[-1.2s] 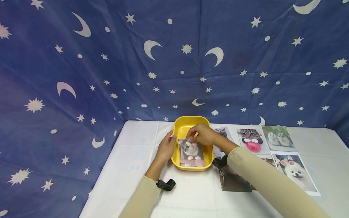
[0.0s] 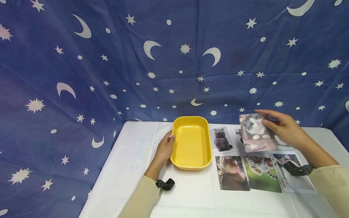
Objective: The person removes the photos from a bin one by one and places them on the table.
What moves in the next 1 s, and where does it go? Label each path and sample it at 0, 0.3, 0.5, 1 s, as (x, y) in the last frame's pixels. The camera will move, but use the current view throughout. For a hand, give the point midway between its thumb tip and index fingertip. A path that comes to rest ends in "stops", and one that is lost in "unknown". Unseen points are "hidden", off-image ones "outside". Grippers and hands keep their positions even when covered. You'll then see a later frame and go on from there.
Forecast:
grey and white cat photo: (258, 133) (306, 133) (314, 145) (314, 155)
right hand: (258, 115) (307, 117) (314, 129) (313, 139)

